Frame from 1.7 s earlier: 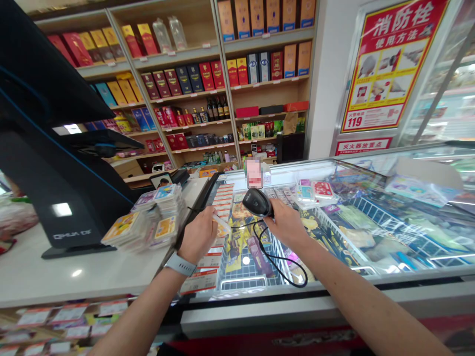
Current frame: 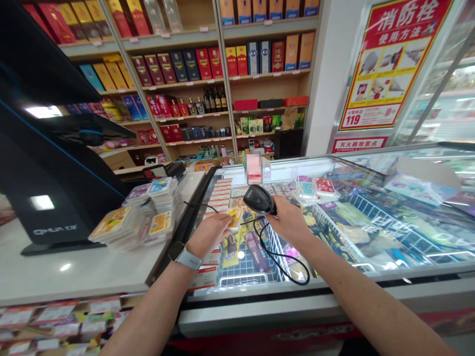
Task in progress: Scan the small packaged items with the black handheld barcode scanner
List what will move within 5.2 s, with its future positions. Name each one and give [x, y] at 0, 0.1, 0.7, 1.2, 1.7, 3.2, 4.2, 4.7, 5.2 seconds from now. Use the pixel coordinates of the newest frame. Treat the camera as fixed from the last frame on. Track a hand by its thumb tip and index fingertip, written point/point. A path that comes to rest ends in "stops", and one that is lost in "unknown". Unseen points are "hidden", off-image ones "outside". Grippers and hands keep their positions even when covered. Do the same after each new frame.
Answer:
black handheld barcode scanner: [259, 200] [260, 199] [259, 200] [259, 200] [256, 202] [251, 209] [252, 209] stops
small clear pack with yellow label: [234, 218] [234, 217] [225, 208] [221, 201] [218, 198] [215, 196] [220, 196] [225, 195] [226, 195]
left hand: [229, 232]/[234, 225] [229, 230]/[235, 224] [221, 215]/[222, 212] [216, 211]/[211, 209] [216, 209]/[209, 207] [214, 207]/[206, 207] [218, 207]/[210, 207] [222, 204]/[214, 204] [224, 204]/[217, 204]
right hand: [270, 212]/[268, 204] [270, 212]/[268, 205] [270, 212]/[268, 207] [269, 213]/[268, 207] [266, 216]/[264, 209] [262, 221]/[258, 212] [262, 221]/[259, 213] [266, 218]/[262, 209] [266, 217]/[261, 210]

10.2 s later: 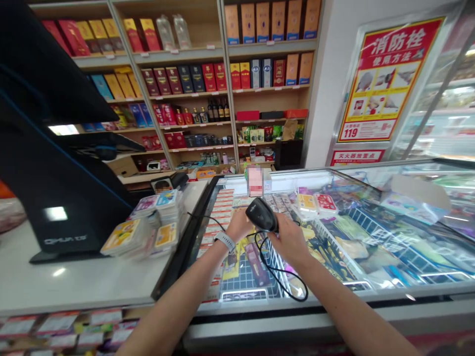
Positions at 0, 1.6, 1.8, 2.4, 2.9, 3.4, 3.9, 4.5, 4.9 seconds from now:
small clear pack with yellow label: [166, 234] [233, 227] [239, 223] [236, 227] [219, 221] [222, 204] [224, 203] stops
left hand: [251, 220]/[254, 218] [224, 227]/[229, 214] [232, 225]/[238, 212] [237, 239]/[236, 230] [219, 219]/[221, 220] [221, 213]/[219, 215] [222, 214]/[218, 215] stops

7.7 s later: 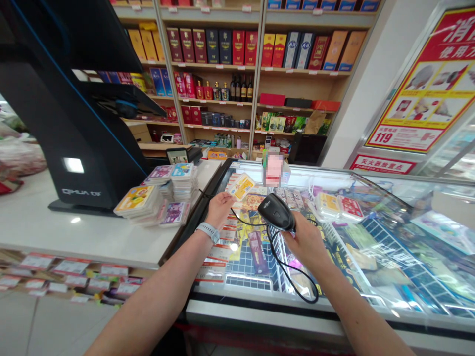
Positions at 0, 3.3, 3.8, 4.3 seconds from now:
black handheld barcode scanner: [277, 213] [294, 204] stops
small clear pack with yellow label: [242, 187] hidden [336, 203] [336, 203]
right hand: [287, 228]/[284, 219] [302, 223]/[302, 205] [298, 220]/[300, 209] [298, 220]/[299, 212]

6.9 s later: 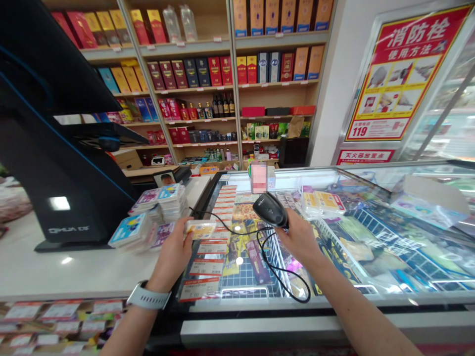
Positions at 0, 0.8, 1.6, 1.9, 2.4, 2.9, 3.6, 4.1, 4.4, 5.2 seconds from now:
black handheld barcode scanner: [271, 210] [270, 210] [269, 211] [268, 212] [268, 212] [268, 212] [267, 213] [266, 215] stops
small clear pack with yellow label: [200, 228] [221, 224] [226, 224] [226, 220] [228, 219] [228, 219] [230, 200] [227, 200] stops
left hand: [191, 232]/[192, 219] [222, 225]/[221, 208] [224, 236]/[223, 220] [224, 235]/[224, 225] [221, 229]/[220, 223] [222, 230]/[222, 224] [226, 210]/[224, 204] [225, 211]/[222, 206] stops
right hand: [280, 224]/[278, 217] [280, 225]/[279, 218] [278, 226]/[276, 220] [278, 226]/[277, 220] [278, 226]/[277, 220] [278, 226]/[276, 220] [277, 227]/[275, 220] [276, 228]/[273, 222] stops

